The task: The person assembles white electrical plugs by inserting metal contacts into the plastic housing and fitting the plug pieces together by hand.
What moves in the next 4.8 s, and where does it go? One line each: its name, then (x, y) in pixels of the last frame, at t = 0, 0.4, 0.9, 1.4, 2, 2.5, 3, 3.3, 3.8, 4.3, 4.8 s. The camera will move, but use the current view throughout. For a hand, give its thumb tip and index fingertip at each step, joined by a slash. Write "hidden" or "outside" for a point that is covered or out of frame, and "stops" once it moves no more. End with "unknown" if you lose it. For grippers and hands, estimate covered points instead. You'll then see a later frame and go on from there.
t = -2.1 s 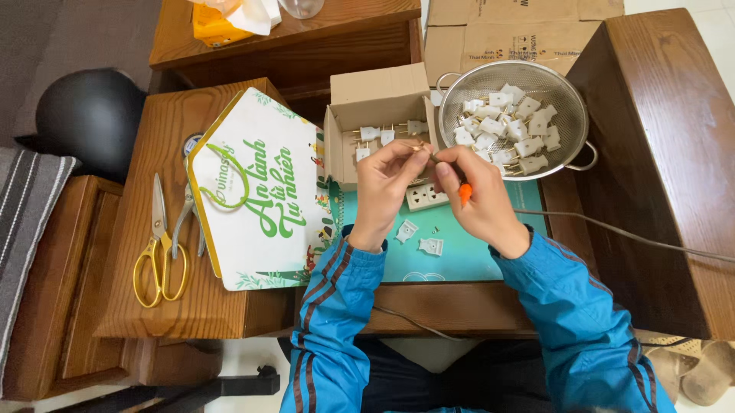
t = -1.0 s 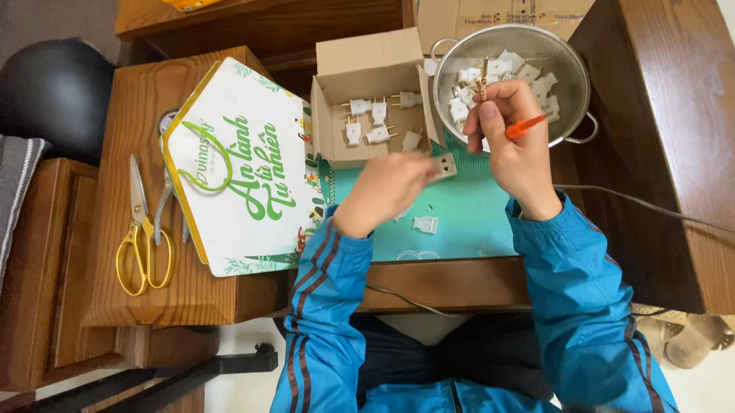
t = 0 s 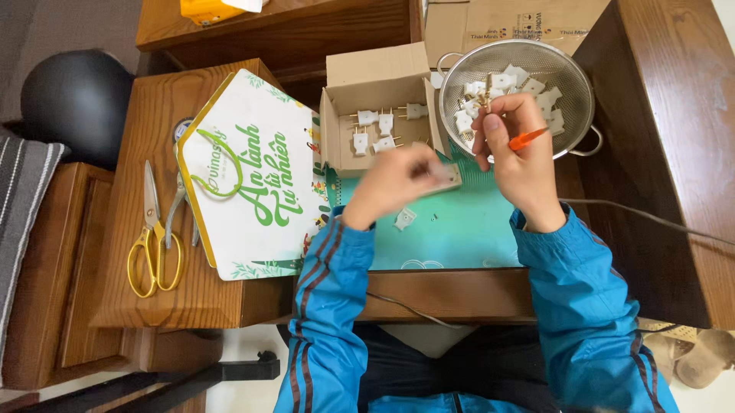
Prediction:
orange screwdriver: (525, 139) (491, 155) (470, 165) (462, 161) (470, 178) (415, 234) (405, 242) (399, 237) (418, 233) stops
white plug housing half: (438, 172) (409, 120) (425, 133) (426, 133) (410, 121) (378, 111) (385, 111) (392, 112) (396, 117) (413, 126) (420, 124)
grey cord with brass pins: (603, 202) (588, 190) (584, 194) (582, 195) (575, 191) (554, 180) (554, 186) (557, 190) (563, 191) (576, 193) (584, 178)
left hand: (442, 184)/(441, 166) (408, 128)/(403, 101) (425, 134)/(415, 101) (438, 142)/(427, 111) (416, 128)/(403, 103) (381, 113)/(368, 95) (390, 117)/(376, 96) (395, 119)/(381, 98) (400, 121)/(387, 100) (412, 126)/(399, 102) (422, 135)/(406, 96)
right hand: (492, 115)/(487, 111) (472, 123)/(468, 119) (452, 136)/(447, 130) (449, 139)/(450, 138) (466, 125)/(455, 128) (426, 244)/(425, 230) (413, 239)/(422, 232) (419, 240)/(416, 224) (398, 238)/(399, 220) (430, 143)/(430, 133) (445, 136)/(435, 133)

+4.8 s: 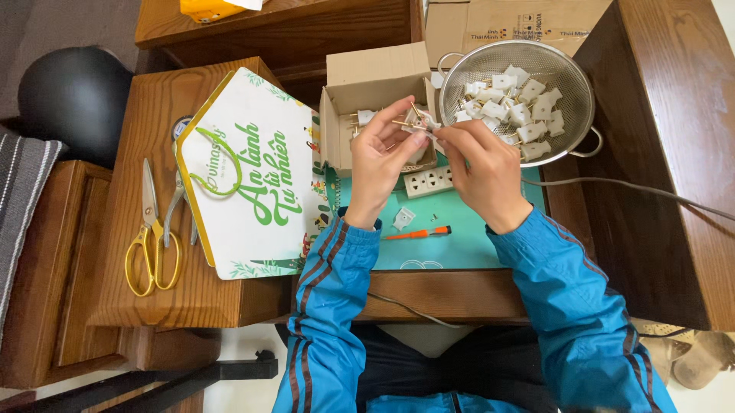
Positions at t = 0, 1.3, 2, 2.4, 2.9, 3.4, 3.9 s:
white plug housing half: (423, 124) (424, 129) (424, 134) (423, 135) (421, 137) (435, 148) (438, 152)
grey cord with brass pins: (586, 179) (588, 173) (589, 175) (589, 174) (588, 178) (598, 191) (601, 192)
left hand: (424, 135)/(408, 96) (416, 130)/(415, 113) (417, 132)/(412, 125) (417, 130)/(411, 123) (409, 127)/(407, 117) (435, 141)/(430, 130) (440, 145)/(436, 132)

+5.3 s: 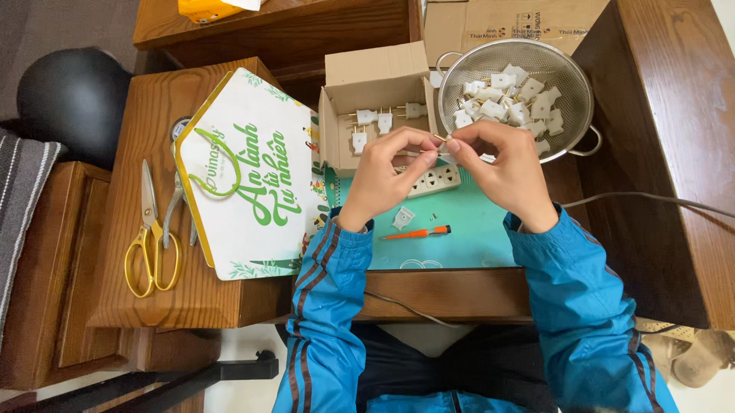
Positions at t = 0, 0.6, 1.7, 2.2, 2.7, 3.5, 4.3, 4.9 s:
grey cord with brass pins: (606, 194) (607, 192) (607, 194) (607, 195) (607, 194) (609, 183) (608, 179) (594, 191)
left hand: (435, 153)/(434, 152) (436, 157)/(441, 144) (436, 144)/(438, 140) (438, 147)/(439, 140) (440, 152)/(442, 137) (435, 153)/(436, 138) stops
right hand: (452, 141)/(447, 138) (450, 149)/(439, 144) (452, 145)/(440, 143) (449, 147)/(445, 142) (453, 152)/(444, 144) (460, 160)/(452, 151) (447, 156)/(447, 150) (443, 151)/(442, 146)

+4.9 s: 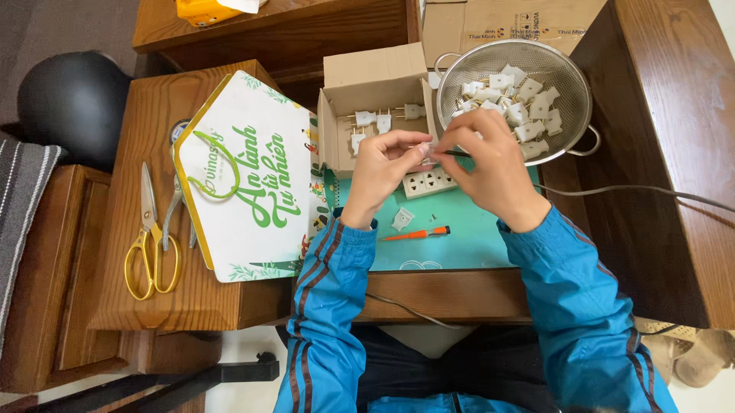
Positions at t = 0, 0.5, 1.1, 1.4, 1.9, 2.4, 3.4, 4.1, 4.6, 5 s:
white plug housing half: (428, 151) (424, 145) (421, 144) (421, 144) (420, 143) (429, 150) (445, 148) (444, 149) stops
grey cord with brass pins: (593, 190) (586, 196) (583, 196) (583, 197) (583, 189) (595, 201) (609, 197) stops
left hand: (432, 148)/(433, 135) (424, 142)/(427, 133) (421, 139)/(425, 132) (424, 139)/(428, 130) (417, 135)/(420, 124) (428, 147)/(422, 127) (430, 146)/(434, 140) (427, 148)/(435, 150) (429, 158)/(427, 155) (433, 157)/(433, 135)
right hand: (442, 151)/(440, 146) (428, 157)/(427, 151) (424, 154)/(423, 152) (426, 154)/(427, 153) (427, 153)/(428, 144) (441, 151)/(436, 138) (454, 145)/(450, 139) (455, 146)/(451, 139) (449, 148)/(446, 145) (451, 149)/(447, 145)

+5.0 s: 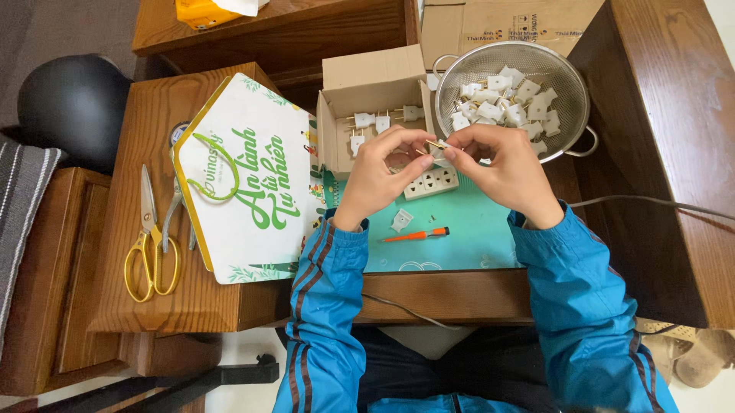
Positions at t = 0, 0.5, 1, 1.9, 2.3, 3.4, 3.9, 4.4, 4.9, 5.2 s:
left hand: (432, 159)/(432, 137) (438, 156)/(439, 112) (439, 157)/(448, 131) (437, 155)/(442, 133) (433, 160)/(438, 136) (438, 155)/(443, 130) (442, 156)/(445, 130) (436, 155)/(436, 141) (435, 156)/(431, 145) (435, 156)/(428, 150)
right hand: (450, 150)/(445, 147) (451, 149)/(447, 144) (456, 153)/(457, 133) (454, 158)/(451, 146) (447, 155)/(449, 155) stops

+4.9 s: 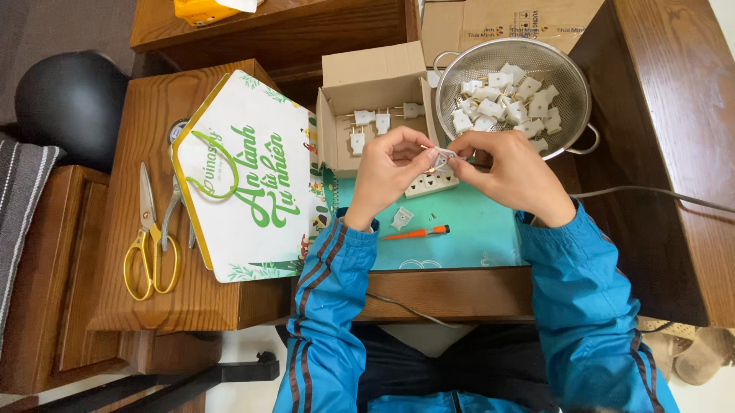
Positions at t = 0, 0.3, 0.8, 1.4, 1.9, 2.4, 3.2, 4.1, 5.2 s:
white plug housing half: (443, 159) (441, 159) (443, 162) (452, 173) (453, 172) (445, 161) (446, 163) (440, 165) (441, 145)
left hand: (435, 153)/(431, 143) (435, 154)/(428, 147) (439, 155)/(437, 141) (437, 164)/(448, 164) (445, 168)/(444, 160) (439, 160)/(439, 156) (439, 166)/(443, 157) (441, 161)/(444, 160) (452, 152)/(438, 137)
right hand: (454, 161)/(448, 158) (454, 160)/(448, 156) (456, 161)/(451, 154) (459, 170)/(451, 168) (463, 165)/(449, 159) (452, 179)/(454, 166) (452, 174)/(450, 172) (450, 162)/(446, 165) (448, 140)/(446, 133)

